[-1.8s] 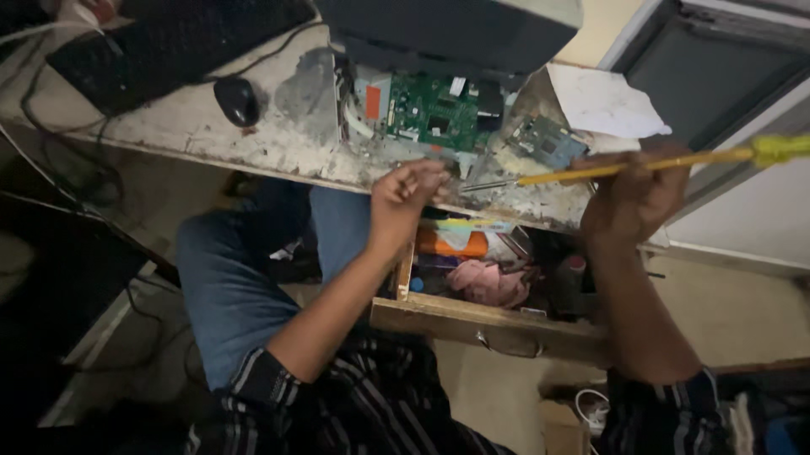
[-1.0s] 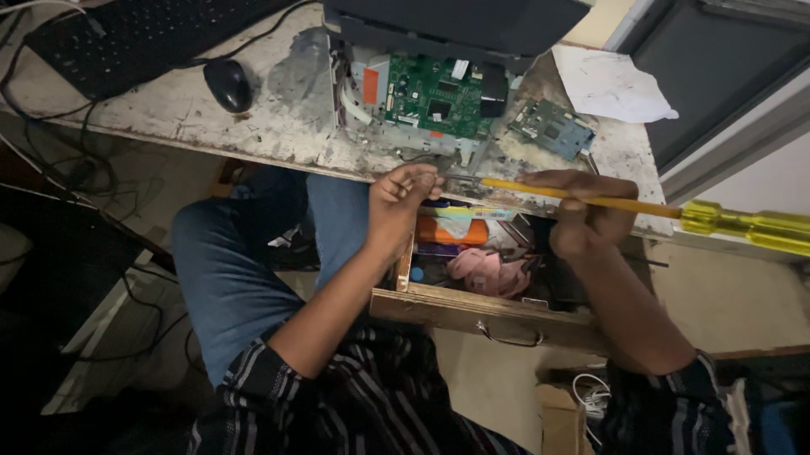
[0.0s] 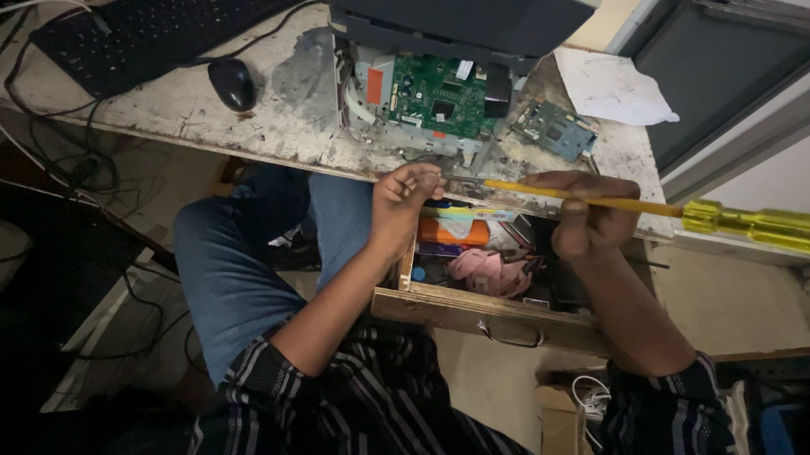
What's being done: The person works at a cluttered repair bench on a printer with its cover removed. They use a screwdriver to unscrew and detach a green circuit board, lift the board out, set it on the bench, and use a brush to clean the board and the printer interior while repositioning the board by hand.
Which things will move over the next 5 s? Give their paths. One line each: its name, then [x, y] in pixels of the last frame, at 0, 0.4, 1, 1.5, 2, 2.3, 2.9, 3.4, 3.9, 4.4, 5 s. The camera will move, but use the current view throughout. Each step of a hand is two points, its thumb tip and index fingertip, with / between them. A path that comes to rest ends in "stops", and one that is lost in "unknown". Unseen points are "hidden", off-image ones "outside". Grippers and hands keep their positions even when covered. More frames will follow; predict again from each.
long yellow screwdriver: [645, 207] [643, 208] [585, 292] [560, 308] [555, 297] [555, 290] [553, 288] [547, 281] [535, 276] [527, 275] [527, 272]
left hand: [433, 178]/[438, 171] [436, 182]/[438, 173] [452, 187]/[439, 151] [461, 195]/[456, 186] [459, 195]/[454, 187] [458, 196]/[454, 187] [458, 197]/[454, 189] [457, 197]/[454, 190] [458, 198]/[454, 190] [497, 230]/[497, 210] [530, 256]/[554, 225]
right hand: [573, 196]/[584, 187] [567, 197]/[574, 188] [517, 239]/[530, 231] [519, 241]/[542, 234] [516, 223]/[540, 218] [517, 212]/[539, 212] [512, 216]/[538, 210] [509, 209]/[535, 204] [513, 199]/[537, 202] [505, 196]/[532, 201] [535, 187]/[544, 165]

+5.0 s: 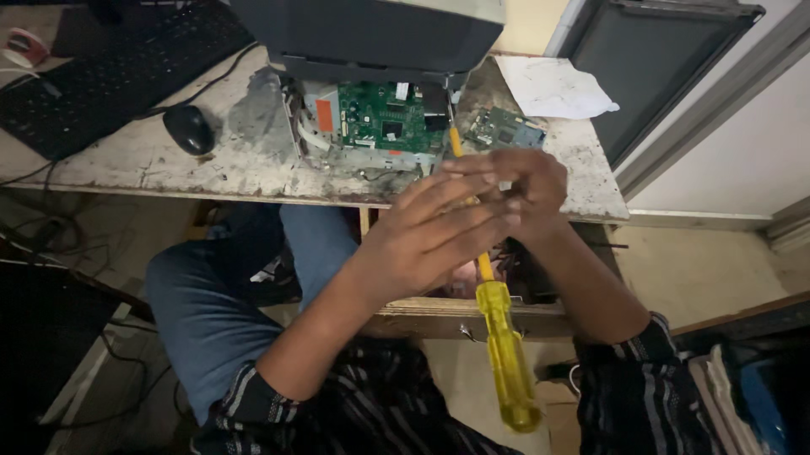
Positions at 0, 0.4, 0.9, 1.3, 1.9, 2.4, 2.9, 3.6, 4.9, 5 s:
long yellow screwdriver: [486, 270] [492, 275] [484, 271] [461, 274] [483, 277] [471, 277] [486, 278] [475, 261] [509, 254] [519, 243]
left hand: [485, 254]/[501, 222] [497, 245]/[520, 222] [485, 246]/[507, 216] [477, 238]/[495, 216] [486, 250]/[510, 226] [480, 250]/[503, 232] [490, 271]/[524, 239] [160, 167]/[139, 149] [349, 176]/[349, 161] [346, 174]/[346, 159]
right hand: [481, 190]/[489, 168] [471, 196]/[445, 171] [446, 176]/[440, 158] [455, 178]/[446, 163] [446, 172]/[439, 161] [447, 182]/[436, 167] [457, 181]/[449, 169] [410, 221]/[403, 218] [431, 227]/[424, 227] [428, 218]/[424, 222]

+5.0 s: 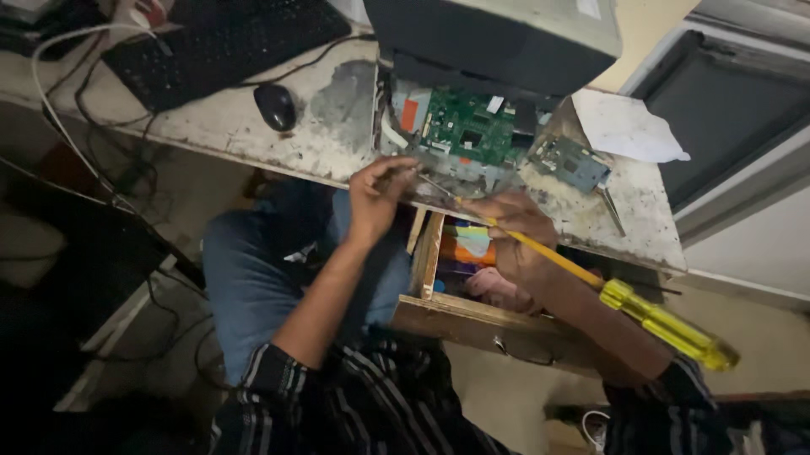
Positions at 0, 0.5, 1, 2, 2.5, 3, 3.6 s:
right hand: [491, 231]/[485, 234] [486, 220]/[488, 223] [489, 218]/[489, 223] [493, 213]/[493, 217] [485, 214]/[481, 220] stops

